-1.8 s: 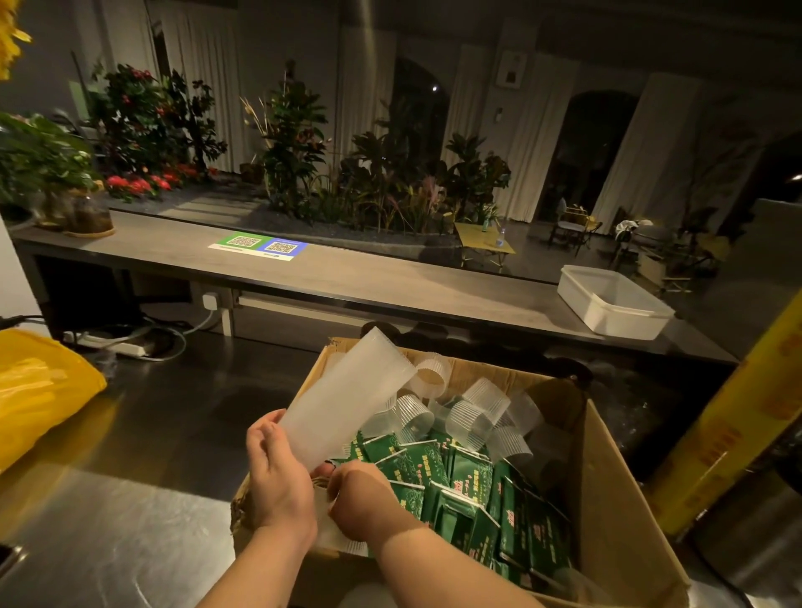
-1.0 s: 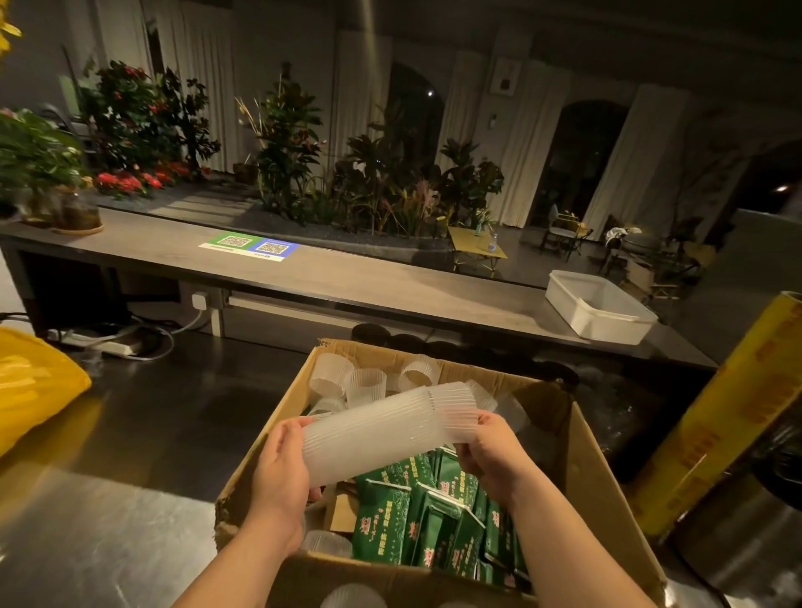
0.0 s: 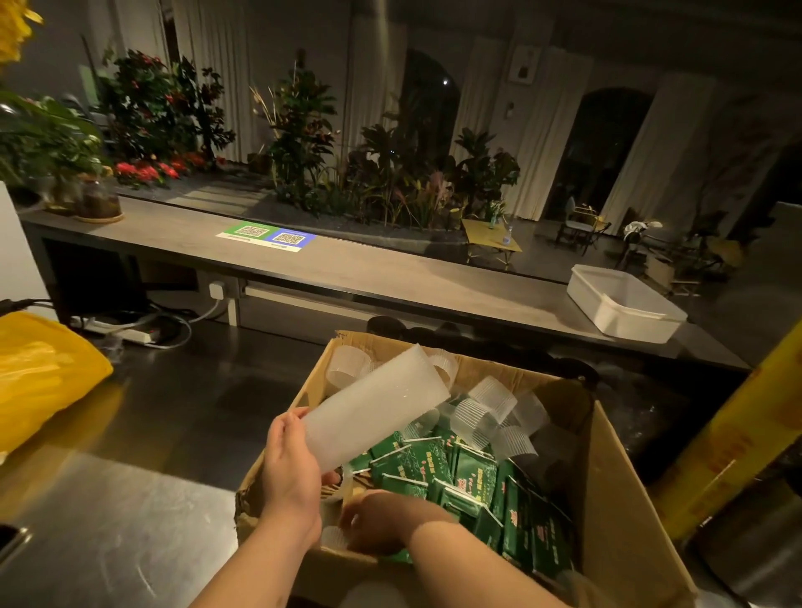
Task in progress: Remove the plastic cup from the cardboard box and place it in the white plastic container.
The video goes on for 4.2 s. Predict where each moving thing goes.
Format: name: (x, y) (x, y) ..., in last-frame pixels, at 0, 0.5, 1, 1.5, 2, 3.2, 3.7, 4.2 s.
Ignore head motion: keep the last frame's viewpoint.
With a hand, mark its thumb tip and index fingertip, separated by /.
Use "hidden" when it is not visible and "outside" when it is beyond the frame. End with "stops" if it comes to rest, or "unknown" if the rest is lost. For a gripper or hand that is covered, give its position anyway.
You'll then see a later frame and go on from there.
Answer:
tall stack of translucent ribbed plastic cups: (373, 409) (376, 407) (388, 423) (388, 422) (395, 416) outside outside outside
translucent ribbed plastic cup: (336, 529) (409, 456) (492, 392) (489, 398) (456, 391) hidden hidden hidden
left hand: (300, 409)/(310, 408) (299, 409)/(310, 408) (313, 412)/(331, 413) (316, 410)/(330, 412) (322, 409)/(339, 411) outside outside outside
right hand: (348, 539)/(345, 526) (405, 454)/(417, 414) (497, 386)/(506, 372) (480, 388)/(504, 395) (453, 391)/(472, 374) outside outside outside

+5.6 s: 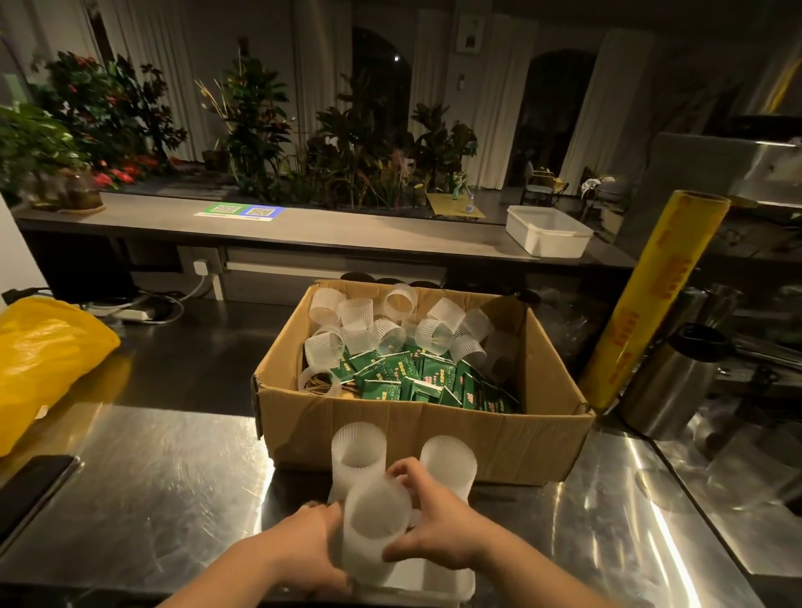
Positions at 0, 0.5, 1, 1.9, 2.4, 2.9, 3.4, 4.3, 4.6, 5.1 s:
tall stack of translucent ribbed plastic cups: (373, 527) (359, 529) (348, 531) hidden hidden hidden hidden hidden hidden hidden
short stack of translucent ribbed plastic cups: (323, 351) (323, 351) (323, 351) (323, 351) (315, 352) (315, 347) (316, 345) (318, 346) (309, 337) (313, 345)
translucent ribbed plastic cup: hidden hidden hidden hidden hidden (332, 386) (362, 349) hidden hidden hidden
translucent ribbed plastic cup: hidden hidden hidden hidden hidden hidden (316, 376) (316, 376) (308, 381) (348, 351)
left hand: (362, 581)/(370, 508) (348, 587)/(348, 507) (290, 558)/(325, 501) (315, 419)/(323, 403) (315, 327)/(327, 317) (294, 312)/(319, 321) (305, 317)/(314, 315) (325, 332)/(302, 317) (304, 319)/(299, 313) (311, 323)/(311, 318)

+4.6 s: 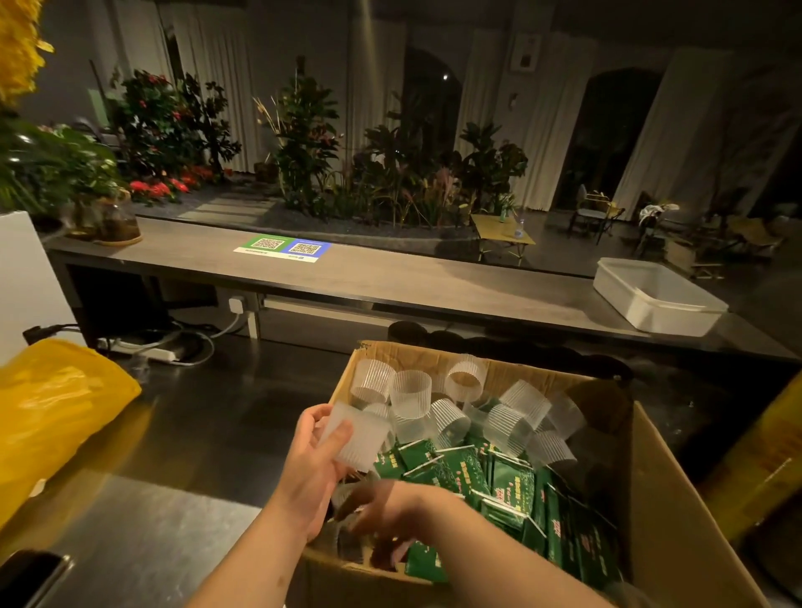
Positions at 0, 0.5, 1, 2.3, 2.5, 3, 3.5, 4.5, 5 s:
short stack of translucent ribbed plastic cups: (355, 436) (359, 447) (369, 455) (392, 452) (384, 448) (378, 445) (402, 440) (379, 440) (391, 450)
translucent ribbed plastic cup: (350, 503) (403, 459) (388, 438) hidden hidden hidden hidden hidden hidden
translucent ribbed plastic cup: (410, 394) (410, 394) (410, 394) (410, 394) (410, 394) (423, 388) (404, 412) hidden hidden
translucent ribbed plastic cup: (447, 421) (447, 421) (447, 421) (447, 421) (447, 421) hidden hidden (391, 406) hidden
left hand: (352, 422)/(345, 407) (360, 428)/(359, 414) (367, 431)/(359, 416) (403, 492)/(386, 425) (404, 480)/(380, 415) (398, 467)/(366, 405) (406, 472)/(383, 400) (392, 468)/(356, 404) (410, 480)/(377, 408)
right hand: (350, 528)/(340, 523) (410, 453)/(415, 438) (405, 445)/(396, 428) (403, 407)/(403, 432) (395, 409)/(390, 432) (417, 406)/(419, 407) (401, 416)/(403, 379) (391, 396)/(401, 413) (459, 410)/(469, 396)

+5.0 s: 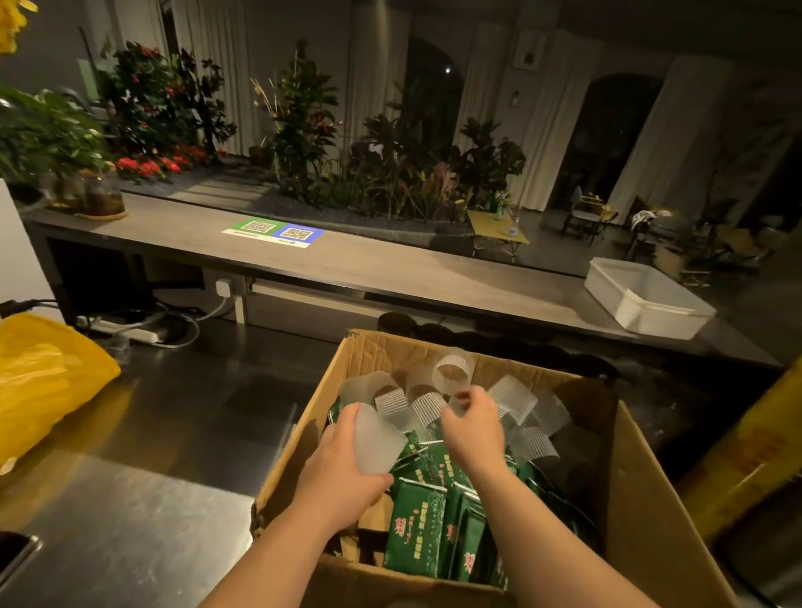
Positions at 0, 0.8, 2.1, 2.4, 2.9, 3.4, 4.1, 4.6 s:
short stack of translucent ribbed plastic cups: (375, 440) (387, 451) (393, 449) (396, 463) (396, 463) (403, 465) (408, 477) (406, 473)
translucent ribbed plastic cup: (434, 412) (396, 425) hidden hidden hidden hidden hidden hidden
translucent ribbed plastic cup: (511, 397) (511, 397) (404, 416) hidden hidden hidden hidden hidden
translucent ribbed plastic cup: hidden hidden hidden hidden hidden (461, 412) (421, 469) hidden
translucent ribbed plastic cup: (492, 422) (492, 422) (492, 422) (492, 422) (492, 422) hidden hidden (585, 591)
left hand: (392, 471)/(362, 398) (390, 488)/(374, 409) (400, 497)/(380, 412) (402, 505)/(388, 413) (405, 501)/(388, 413) (405, 506)/(400, 415) (402, 522)/(414, 423) (408, 518)/(408, 422)
right hand: (446, 403)/(456, 389) (414, 431)/(401, 407) (425, 442)/(420, 444) (422, 453)/(417, 459) (515, 491)/(553, 484) (477, 424)/(474, 406) (453, 457)/(447, 454) (543, 507)/(546, 496)

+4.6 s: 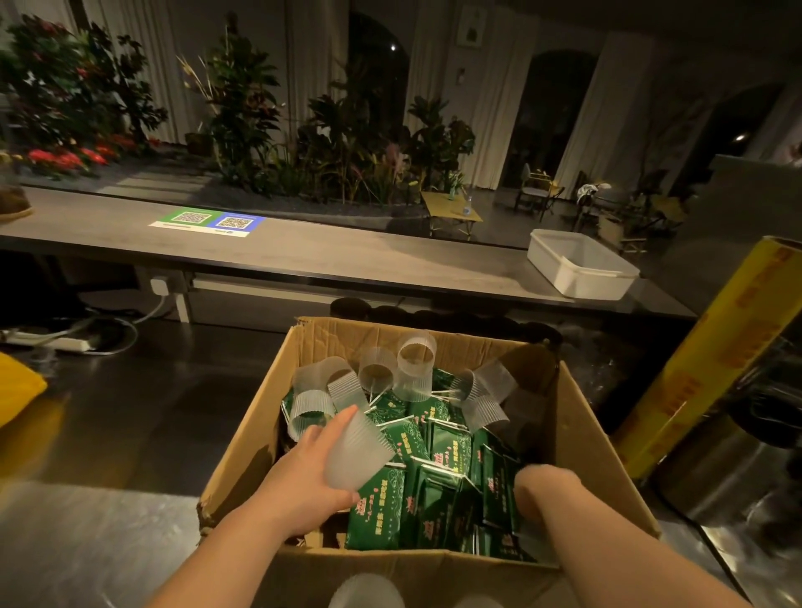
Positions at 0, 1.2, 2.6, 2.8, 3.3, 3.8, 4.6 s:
short stack of translucent ribbed plastic cups: (357, 451) (350, 433) (349, 426) (339, 427) (336, 437) (340, 424) (313, 403)
translucent ribbed plastic cup: hidden (344, 383) (344, 383) (344, 383) (375, 412) (349, 407) hidden
translucent ribbed plastic cup: (312, 411) (312, 411) (312, 411) (312, 411) hidden hidden (349, 425)
left hand: (362, 494)/(356, 402) (357, 468)/(337, 387) (351, 464)/(328, 387) (344, 461)/(316, 388) (337, 475)/(323, 402) (345, 462)/(319, 387) (326, 433)/(281, 375)
right hand: (494, 467)/(499, 456) (392, 353)/(420, 329) (373, 373)/(360, 379) (365, 392)/(364, 380) (370, 392)/(383, 403) (353, 370)/(336, 368) (336, 394)/(359, 408)

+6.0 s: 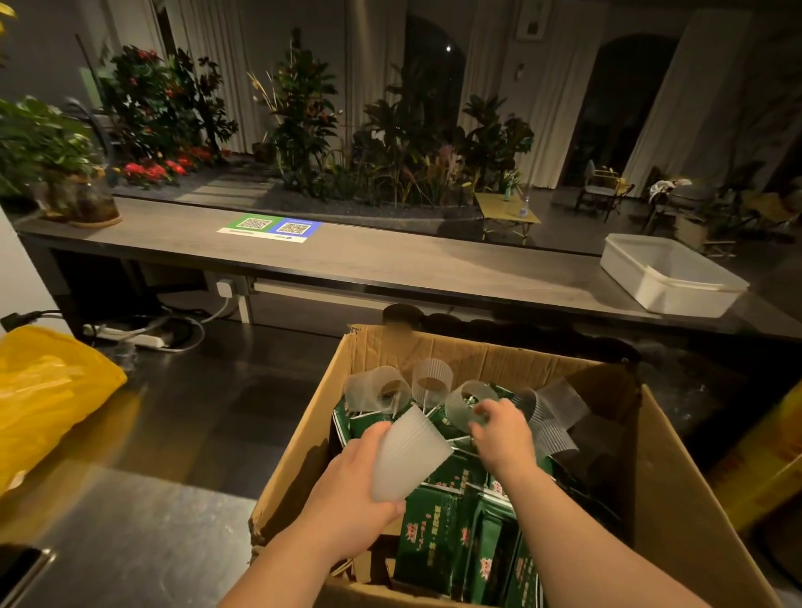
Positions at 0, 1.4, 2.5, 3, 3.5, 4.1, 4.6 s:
short stack of translucent ribbed plastic cups: (407, 455) (405, 443) (404, 450) (406, 442) (363, 418) (373, 424) (411, 444)
translucent ribbed plastic cup: (431, 381) (431, 381) (468, 409) (433, 406) hidden hidden hidden
translucent ribbed plastic cup: (388, 389) (388, 389) (388, 389) (388, 389) (388, 389) (425, 388) (453, 394)
left hand: (407, 502)/(392, 421) (400, 486)/(383, 411) (400, 492)/(383, 418) (400, 491)/(381, 419) (378, 449)/(332, 408) (378, 459)/(340, 406) (405, 486)/(386, 411)
right hand: (472, 418)/(476, 404) (452, 382)/(441, 389) (476, 409)/(482, 382) (437, 411)/(453, 422) (417, 380)/(408, 369) (422, 363)/(446, 379) (445, 389)/(432, 391)

